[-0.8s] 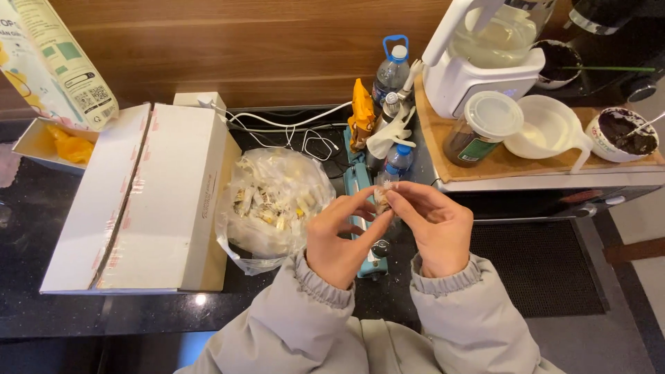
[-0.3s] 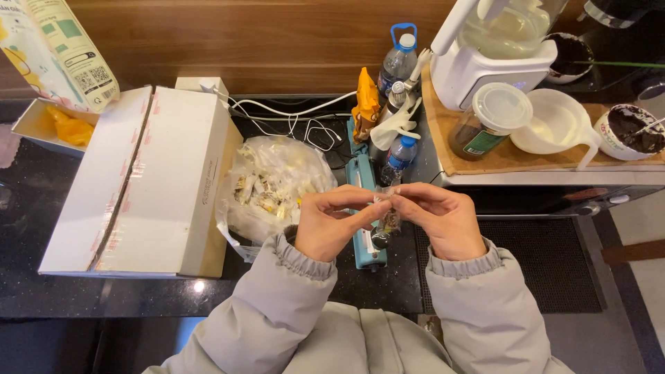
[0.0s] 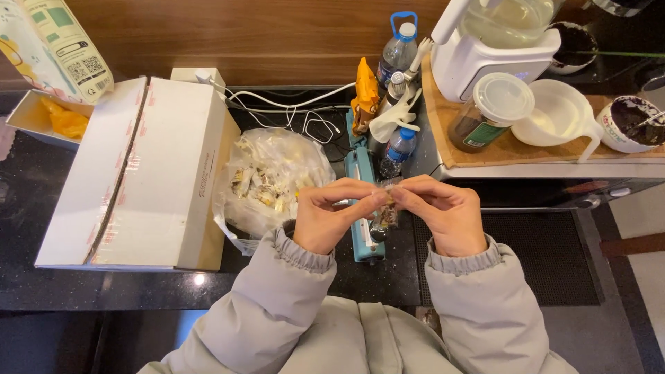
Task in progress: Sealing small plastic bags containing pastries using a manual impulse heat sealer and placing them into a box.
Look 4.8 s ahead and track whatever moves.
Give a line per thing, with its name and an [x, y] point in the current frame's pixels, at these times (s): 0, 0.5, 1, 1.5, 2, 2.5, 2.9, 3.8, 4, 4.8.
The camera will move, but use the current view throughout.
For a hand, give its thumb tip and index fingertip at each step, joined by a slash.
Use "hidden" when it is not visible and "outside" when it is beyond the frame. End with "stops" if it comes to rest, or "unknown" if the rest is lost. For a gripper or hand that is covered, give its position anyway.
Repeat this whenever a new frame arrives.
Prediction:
small clear pastry packet: [386, 211] [386, 222] [377, 220] [375, 209] [366, 201] [343, 200] [340, 212] [348, 212] stops
left hand: [386, 198]/[380, 191] [386, 207]/[381, 199] [381, 202]/[377, 195] [388, 201]/[385, 190] [382, 205]/[375, 192] [349, 201]/[342, 194] [343, 211]/[336, 202] [357, 211]/[350, 202] stops
right hand: [394, 192]/[397, 190] [393, 203]/[395, 199] [385, 207]/[388, 194] [385, 192]/[387, 187] [381, 178]/[357, 181] [395, 186]/[381, 189] [364, 223]/[373, 226] [370, 235]/[375, 229] [369, 237]/[375, 231] [367, 240]/[374, 235]

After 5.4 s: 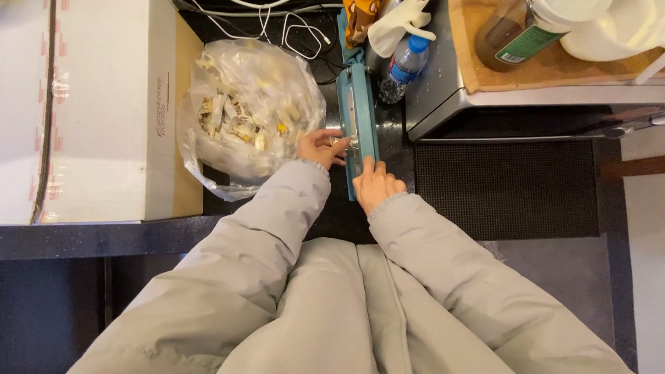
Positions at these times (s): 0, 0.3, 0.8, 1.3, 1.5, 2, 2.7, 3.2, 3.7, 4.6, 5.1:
small clear pastry packet: [342, 142] [342, 143] [341, 142] [343, 142] [342, 143] [323, 125] [535, 179] [427, 278] hidden hidden hidden
left hand: [347, 141]/[340, 133] [345, 140]/[338, 133] [346, 140]/[339, 132] [346, 141]/[339, 133] [348, 143]/[339, 134] [326, 128]/[312, 109] [425, 155]/[427, 132] [461, 159]/[464, 153] [358, 136]/[363, 132] [238, 102]/[240, 110] [239, 121]/[222, 111]
right hand: [362, 177]/[371, 170] [362, 176]/[370, 170] [362, 177]/[370, 169] [362, 177]/[371, 170] [364, 173]/[373, 167] [369, 154]/[382, 153] [565, 185]/[560, 182] [444, 284]/[438, 280] [514, 219]/[495, 223] [419, 111]/[403, 142] [428, 119]/[410, 146]

